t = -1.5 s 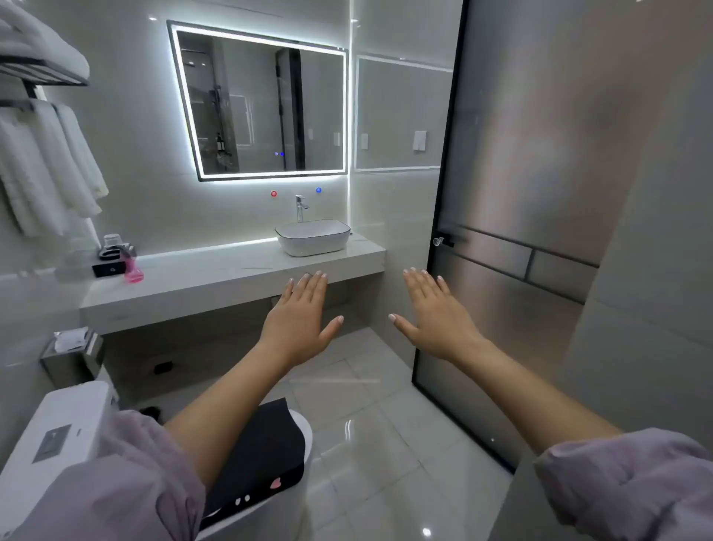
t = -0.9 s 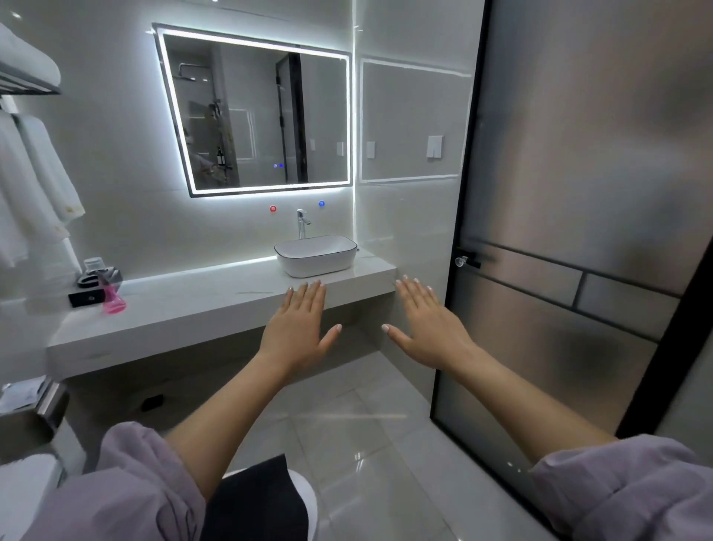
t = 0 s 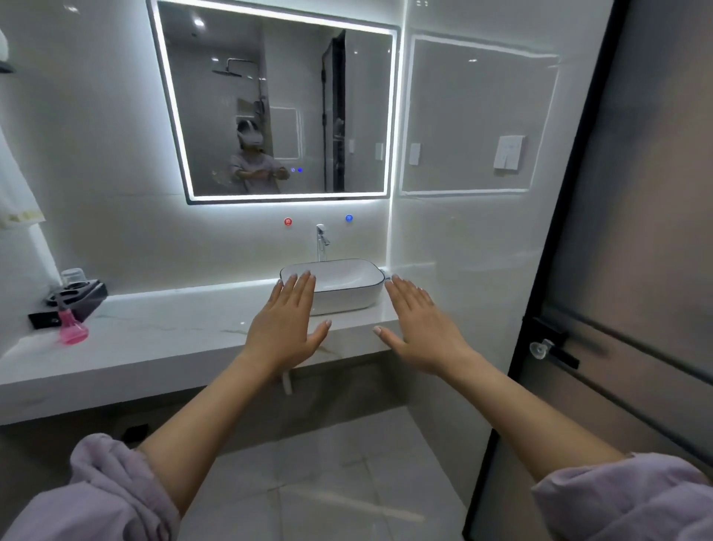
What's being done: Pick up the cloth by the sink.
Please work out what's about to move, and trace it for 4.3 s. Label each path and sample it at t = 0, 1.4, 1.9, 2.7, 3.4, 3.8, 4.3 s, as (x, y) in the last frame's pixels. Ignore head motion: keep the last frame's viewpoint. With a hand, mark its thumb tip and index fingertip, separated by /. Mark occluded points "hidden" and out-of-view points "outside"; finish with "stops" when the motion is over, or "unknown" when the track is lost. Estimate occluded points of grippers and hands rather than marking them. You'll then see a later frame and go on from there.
left hand: (330, 315)/(313, 268) (345, 230)/(334, 214) (351, 220)/(340, 207) (356, 230)/(346, 221) (365, 246)/(356, 242) (367, 260)/(357, 258) (366, 273)/(362, 274)
right hand: (375, 322)/(389, 274) (366, 227)/(370, 211) (365, 220)/(368, 206) (368, 230)/(371, 219) (375, 250)/(379, 243) (377, 263)/(383, 258) (380, 274)/(386, 271)

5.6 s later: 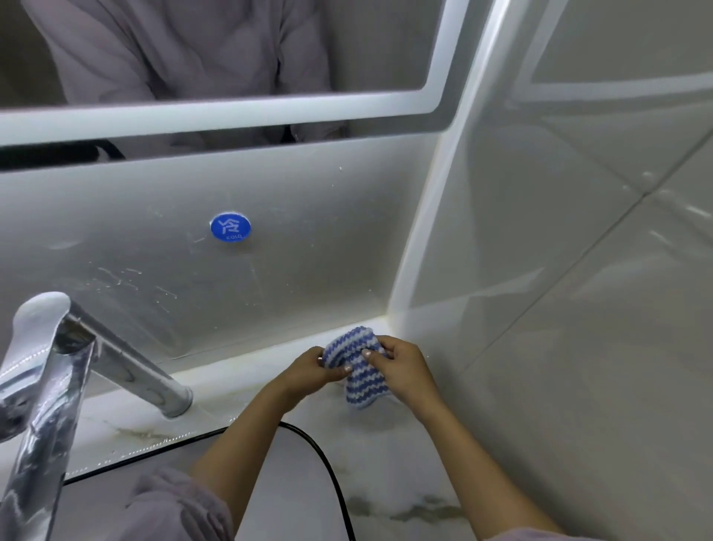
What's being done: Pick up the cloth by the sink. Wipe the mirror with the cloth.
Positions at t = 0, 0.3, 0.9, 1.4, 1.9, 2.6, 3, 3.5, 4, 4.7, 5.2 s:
blue and white striped cloth: (359, 366) (361, 362) (333, 400) outside outside hidden hidden hidden hidden hidden hidden
left hand: (354, 369)/(353, 362) (358, 363)/(361, 345) (321, 397)/(320, 363) (99, 532)/(146, 452) outside unknown
right hand: (364, 350)/(358, 346) (372, 340)/(367, 332) (368, 343)/(356, 343) (244, 476)/(182, 483) outside unknown

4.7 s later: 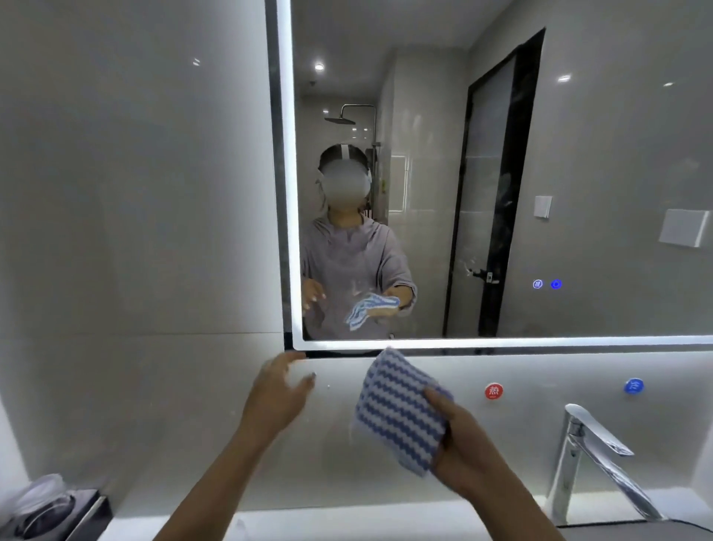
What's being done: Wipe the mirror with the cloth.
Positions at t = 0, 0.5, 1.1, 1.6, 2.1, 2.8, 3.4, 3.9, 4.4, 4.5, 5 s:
blue and white striped cloth: (402, 409) (448, 245) (379, 241) (359, 325) (377, 205) (384, 300) (404, 220) (352, 259) (334, 184) (330, 206) (382, 124)
left hand: (308, 374)/(302, 358) (316, 298)/(294, 254) (317, 290)/(303, 256) (317, 292)/(301, 257) (316, 293)/(301, 258) (318, 295)/(301, 257) (324, 297)/(301, 257) stops
right hand: (417, 393)/(392, 393) (438, 249)/(434, 242) (353, 268)/(361, 235) (351, 351)/(344, 323) (356, 232)/(362, 198) (370, 328)/(369, 297) (379, 248)/(386, 212) (348, 288)/(335, 260) (320, 216)/(313, 181) (321, 236)/(310, 202) (363, 158)/(362, 116)

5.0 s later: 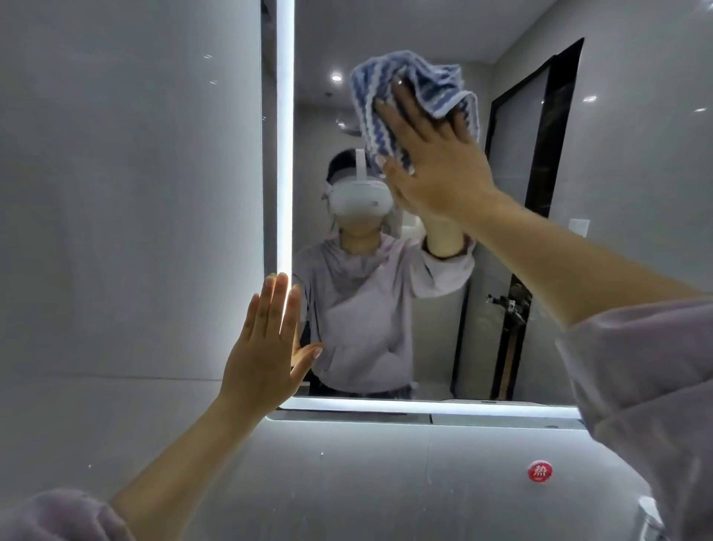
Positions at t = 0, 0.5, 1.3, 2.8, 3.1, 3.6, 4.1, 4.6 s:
blue and white striped cloth: (413, 108) (401, 264) (457, 184) (565, 277) (482, 358) (634, 331) (509, 347) (627, 387)
left hand: (323, 340)/(294, 285) (323, 340)/(294, 286) (323, 342)/(295, 284) (376, 292)/(357, 242) stops
right hand: (384, 155)/(385, 97) (381, 303)/(373, 257) (420, 224)/(432, 171) (521, 298)/(546, 264) (456, 390)/(463, 351) (585, 332)/(631, 314) (476, 375)/(485, 338) (581, 394)/(624, 376)

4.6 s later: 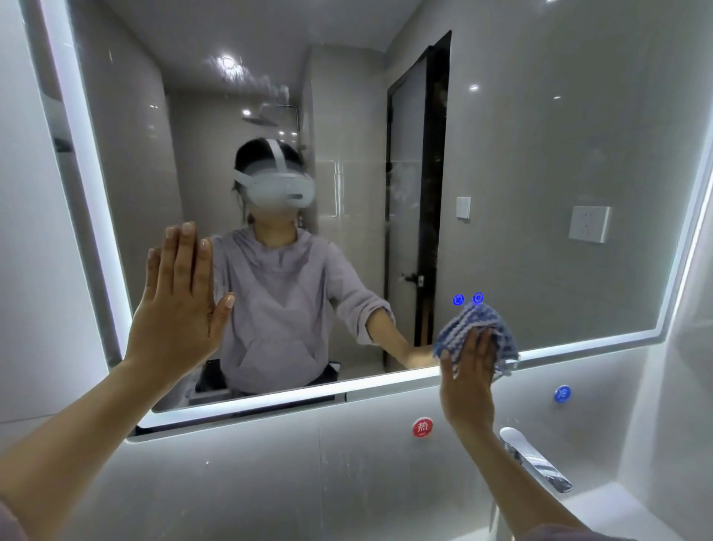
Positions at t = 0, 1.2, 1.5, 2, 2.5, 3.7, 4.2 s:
blue and white striped cloth: (476, 340) (431, 326) (335, 313) (374, 220) (379, 221) (318, 201) (411, 180)
right hand: (443, 353)/(474, 331) (401, 344)/(422, 318) (311, 348)/(312, 308) (343, 245)/(351, 201) (334, 233)/(362, 192) (279, 234)/(276, 190) (381, 195)/(393, 152)

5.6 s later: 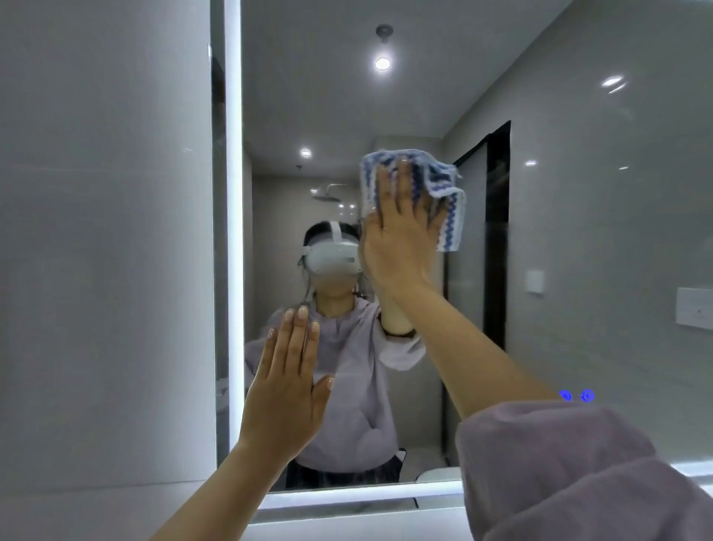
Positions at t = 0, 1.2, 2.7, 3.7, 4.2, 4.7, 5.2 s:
blue and white striped cloth: (411, 199) (305, 207) (446, 165) (364, 163) (491, 133) (352, 133) (474, 101)
left hand: (331, 373)/(309, 326) (334, 367)/(308, 325) (334, 375)/(308, 330) (317, 263)/(292, 224) (314, 269)/(292, 220) stops
right hand: (378, 209)/(389, 163) (290, 242)/(265, 202) (415, 178)/(420, 133) (337, 198)/(323, 155) (463, 148)/(472, 95) (321, 164)/(309, 113) (443, 111)/(451, 61)

